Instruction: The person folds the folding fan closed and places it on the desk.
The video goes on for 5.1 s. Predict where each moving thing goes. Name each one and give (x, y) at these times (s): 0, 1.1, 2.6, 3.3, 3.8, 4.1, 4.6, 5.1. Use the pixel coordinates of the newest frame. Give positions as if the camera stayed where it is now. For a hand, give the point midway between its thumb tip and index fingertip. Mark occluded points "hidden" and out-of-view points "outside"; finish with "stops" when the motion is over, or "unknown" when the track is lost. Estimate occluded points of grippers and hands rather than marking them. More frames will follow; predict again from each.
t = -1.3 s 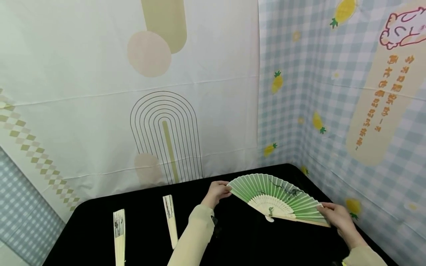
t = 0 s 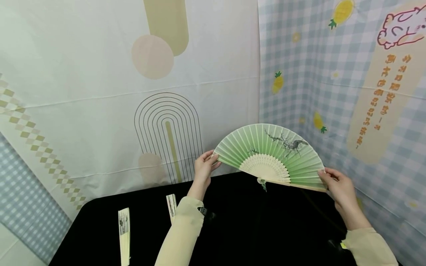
green folding fan: (268, 154) (257, 136) (246, 135) (247, 138) (242, 138) (242, 138) (240, 143) (236, 145)
left hand: (219, 152) (197, 141) (180, 150) (181, 155) (177, 156) (178, 155) (188, 159) (188, 158)
right hand: (322, 168) (319, 152) (277, 158) (260, 166) (254, 166) (253, 166) (250, 169) (247, 171)

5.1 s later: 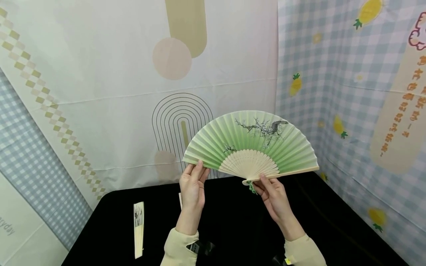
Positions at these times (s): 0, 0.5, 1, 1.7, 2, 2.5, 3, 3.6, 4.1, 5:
green folding fan: (250, 147) (245, 151) (242, 154) (239, 157) (238, 159) (238, 162) (238, 163) (238, 165) (237, 165) (231, 167)
right hand: (260, 173) (256, 176) (251, 179) (247, 182) (245, 184) (243, 186) (243, 185) (243, 187) (243, 186) (264, 170)

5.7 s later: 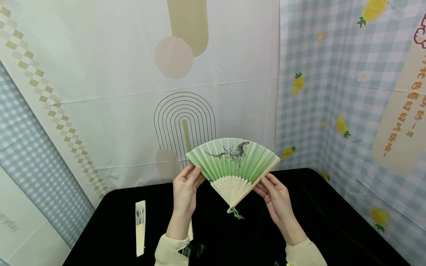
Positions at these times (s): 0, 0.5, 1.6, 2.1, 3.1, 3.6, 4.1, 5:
green folding fan: (232, 174) (232, 178) (231, 182) (231, 184) (232, 188) (232, 189) (232, 190) (232, 192)
left hand: (201, 163) (203, 166) (206, 169) (207, 170) (212, 172) (212, 173) (215, 175) (215, 175)
right hand: (261, 172) (259, 174) (255, 176) (254, 177) (250, 178) (249, 180) (248, 181) (246, 183)

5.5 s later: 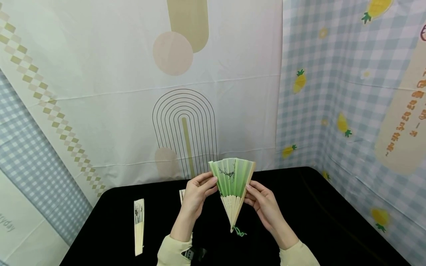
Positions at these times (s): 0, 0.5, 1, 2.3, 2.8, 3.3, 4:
green folding fan: (232, 194) (232, 195) (232, 197) (231, 200) (228, 199) stops
right hand: (245, 183) (244, 185) (242, 186) (238, 187) (236, 186) stops

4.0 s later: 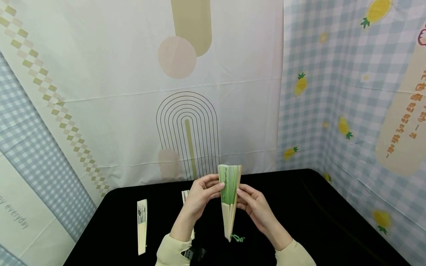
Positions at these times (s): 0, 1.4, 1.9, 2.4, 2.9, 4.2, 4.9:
green folding fan: (229, 202) (228, 202) (227, 201) (227, 201) (228, 200) (236, 190) (242, 193)
right hand: (235, 187) (231, 193) (229, 197) (228, 199) (229, 200) (236, 212) (243, 213)

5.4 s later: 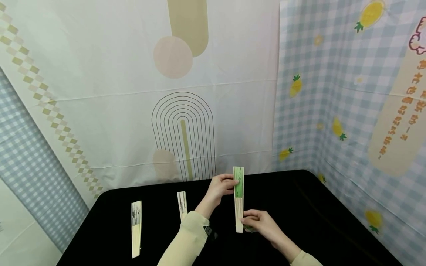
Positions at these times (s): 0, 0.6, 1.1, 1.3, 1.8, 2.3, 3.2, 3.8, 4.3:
green folding fan: (239, 199) (239, 204) (239, 205) (239, 206) (238, 207) (238, 208) stops
left hand: (238, 178) (239, 184) (238, 185) (239, 186) (237, 188) (236, 190) (235, 194) stops
right hand: (243, 216) (242, 222) stops

